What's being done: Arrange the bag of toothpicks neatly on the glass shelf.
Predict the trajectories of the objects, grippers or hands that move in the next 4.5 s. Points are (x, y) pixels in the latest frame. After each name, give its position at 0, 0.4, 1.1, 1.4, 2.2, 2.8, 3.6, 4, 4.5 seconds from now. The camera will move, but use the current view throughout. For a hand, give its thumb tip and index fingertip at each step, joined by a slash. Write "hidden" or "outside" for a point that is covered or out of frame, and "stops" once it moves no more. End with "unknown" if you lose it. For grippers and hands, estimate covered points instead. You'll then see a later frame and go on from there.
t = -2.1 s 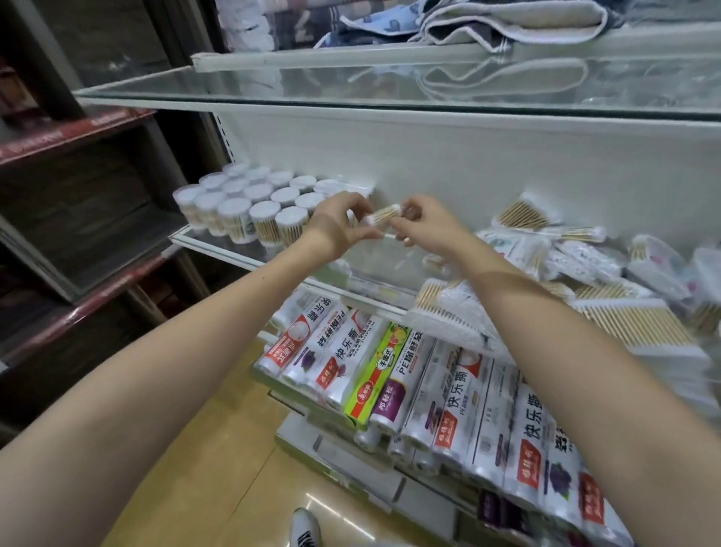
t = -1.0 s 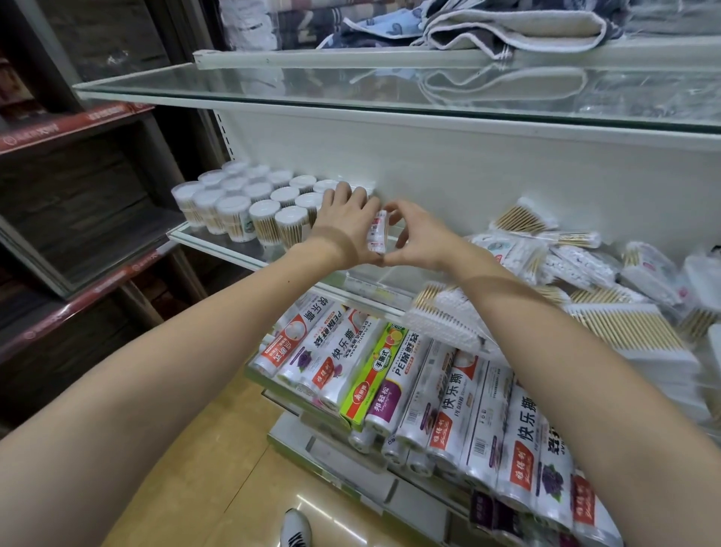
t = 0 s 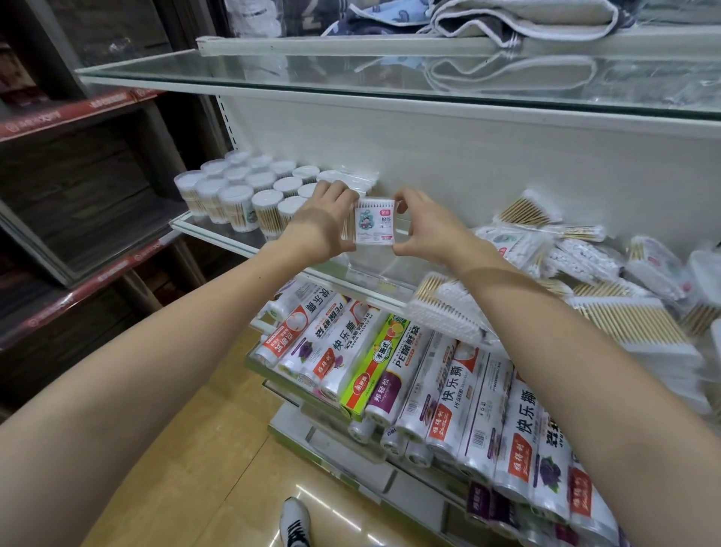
small clear bag of cotton-tipped sticks: (374, 221) (374, 223) (375, 214) (374, 208) (386, 215) (381, 211) (329, 219) stops
left hand: (357, 246)/(353, 194) (354, 245)/(352, 195) (374, 240)/(377, 186) (365, 229)/(380, 187) (394, 251)/(379, 191) (373, 237)/(366, 183) (316, 217)/(328, 194) (319, 217)/(328, 197) (319, 211)/(329, 197)
right hand: (392, 248)/(394, 206) (392, 248)/(394, 207) (381, 240)/(393, 198) (386, 248)/(388, 190) (382, 254)/(394, 190) (394, 238)/(401, 202) (341, 222)/(354, 202) (338, 228)/(347, 210) (341, 228)/(352, 211)

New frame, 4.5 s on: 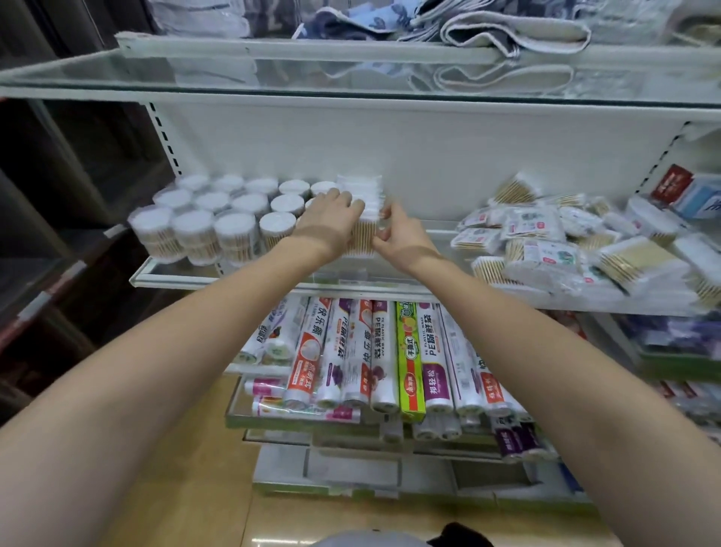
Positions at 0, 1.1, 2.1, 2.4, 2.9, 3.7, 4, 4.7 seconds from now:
small clear bag of cotton-tipped sticks: (533, 223) (513, 219) (437, 243) (429, 227) (429, 236) (433, 235) (433, 234) (435, 227)
left hand: (344, 226)/(351, 209) (497, 222)/(496, 214) (431, 258)/(422, 248) (425, 249)/(416, 241) (430, 261)/(398, 210) (441, 258)/(419, 217) (437, 255)/(421, 215) (437, 251)/(414, 209)
right hand: (376, 238)/(382, 219) (518, 215)/(523, 199) (429, 235)/(429, 212) (435, 256)/(428, 216) (438, 262)/(431, 232) (438, 256)/(433, 221) (435, 253)/(430, 214) (438, 253)/(430, 204)

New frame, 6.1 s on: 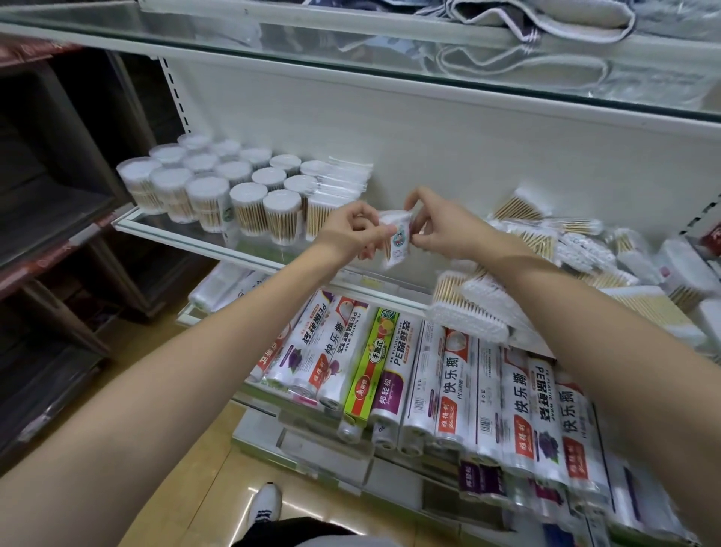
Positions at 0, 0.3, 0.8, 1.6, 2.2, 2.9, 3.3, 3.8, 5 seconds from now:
small clear bag of cotton-tipped sticks: (394, 238) (384, 226) (356, 230) (320, 229) stops
small clear bag of cotton-tipped sticks: hidden hidden (477, 228) (477, 228) (477, 228) (425, 218) (425, 214) (420, 214) (421, 220)
left hand: (392, 230)/(379, 227) (391, 211)/(372, 208) (352, 208)/(340, 188) (311, 213)/(312, 198) (350, 203)/(357, 194) (414, 247)/(410, 247) (412, 238)/(409, 239) (408, 233)/(403, 237) (410, 247)/(403, 237)
right hand: (413, 239)/(409, 213) (392, 245)/(395, 237) (370, 250)/(365, 244) (320, 227)/(339, 227) (380, 231)/(392, 225) (441, 219)/(440, 219) (448, 223)/(447, 211) (440, 246)/(443, 248) (441, 248)/(448, 255)

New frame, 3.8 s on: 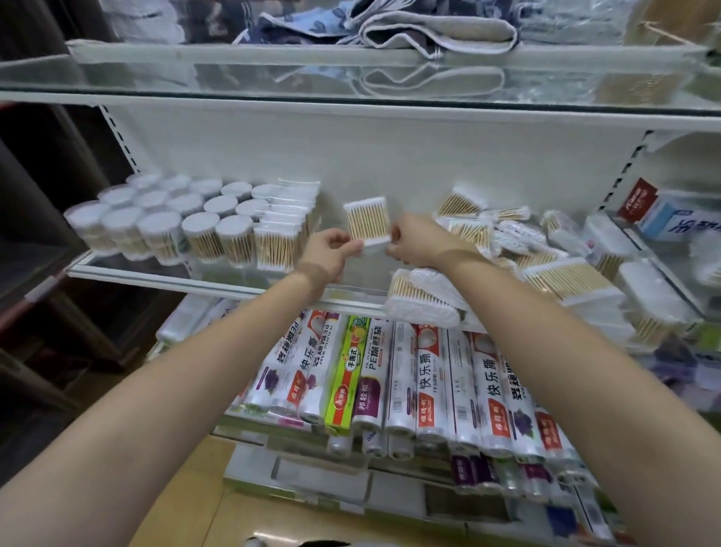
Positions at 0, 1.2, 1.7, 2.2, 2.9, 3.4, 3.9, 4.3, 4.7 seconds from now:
small clear bag of cotton-tipped sticks: (368, 221) (370, 227) (372, 227) (373, 249) (368, 240) (376, 242) (365, 229) (347, 205) (339, 205)
left hand: (359, 240)/(356, 245) (363, 253)/(356, 245) (365, 255)/(359, 250) (359, 245)/(351, 232) (371, 249)/(349, 228) (362, 247)/(355, 217) (352, 223)/(353, 210) (337, 195)/(338, 178) (324, 186)/(331, 184)
right hand: (391, 248)/(394, 250) (391, 250)/(398, 256) (381, 234)/(393, 237) (406, 245)/(390, 233) (386, 243)/(384, 251) (376, 247)/(383, 246) (377, 227)/(392, 224) (355, 203)/(370, 195) (358, 201)/(365, 197)

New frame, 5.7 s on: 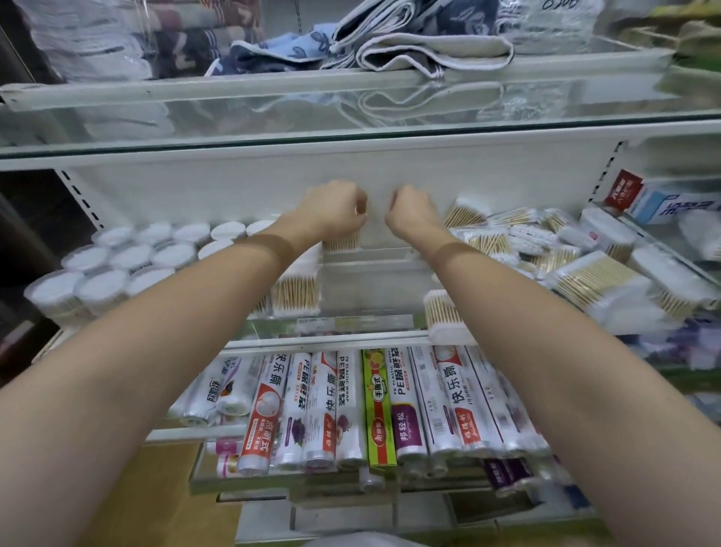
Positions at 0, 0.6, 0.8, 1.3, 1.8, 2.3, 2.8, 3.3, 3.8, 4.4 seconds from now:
small clear bag of cotton-tipped sticks: (465, 214) (482, 194) (488, 187) (410, 235) (396, 247) (392, 257) stops
left hand: (361, 214)/(361, 215) (414, 231)/(418, 236) (408, 235)/(411, 236) (413, 255)/(409, 255) (397, 262)/(396, 262) (396, 289)/(393, 266) (398, 288)/(390, 281) stops
right hand: (398, 212)/(398, 206) (455, 215)/(451, 206) (448, 194)/(450, 197) (424, 211)/(436, 203) (420, 238)/(416, 231) (423, 242)/(418, 245) (425, 238)/(414, 245) (427, 242)/(414, 239) (428, 240)/(413, 248) (425, 243)/(410, 254)

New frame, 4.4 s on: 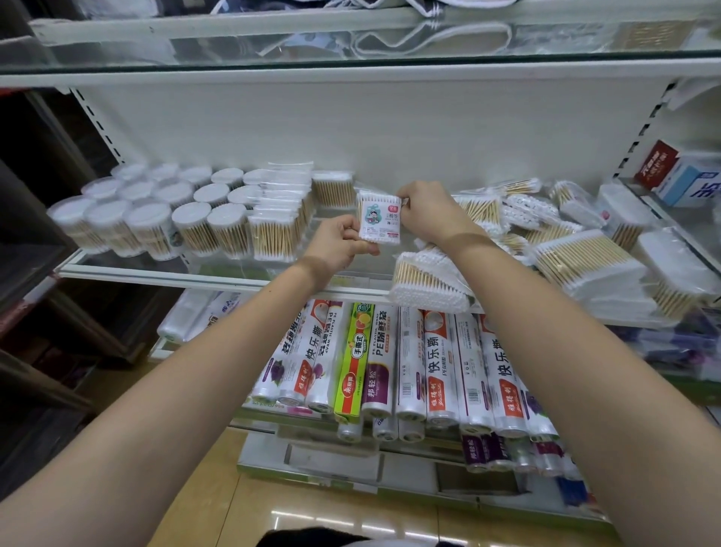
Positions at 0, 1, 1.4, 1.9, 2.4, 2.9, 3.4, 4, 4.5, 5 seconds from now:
small clear bag of cotton-tipped sticks: (380, 218) (370, 212) (366, 208) (357, 206) (353, 183) (328, 191) (326, 191) (319, 193) stops
small clear bag of cotton-tipped sticks: (482, 210) (482, 210) (482, 210) (482, 210) (482, 210) (482, 210) (482, 210) (458, 202) (411, 198) (382, 195)
left hand: (375, 249)/(370, 240) (374, 242)/(361, 195) (373, 233)/(368, 214) (361, 213)/(355, 208) (349, 181)/(346, 154) (312, 172)/(321, 168) (320, 166)/(327, 166) (430, 206)/(430, 215) (395, 191)/(391, 200) (363, 214)/(360, 207)
right hand: (412, 204)/(398, 214) (408, 208)/(401, 210) (387, 214)/(391, 196) (381, 203)/(393, 187) (374, 193)/(388, 177) (350, 185)/(360, 171) (357, 188)/(366, 173) (444, 212)/(483, 185) (416, 210)/(429, 176) (403, 186)/(412, 192)

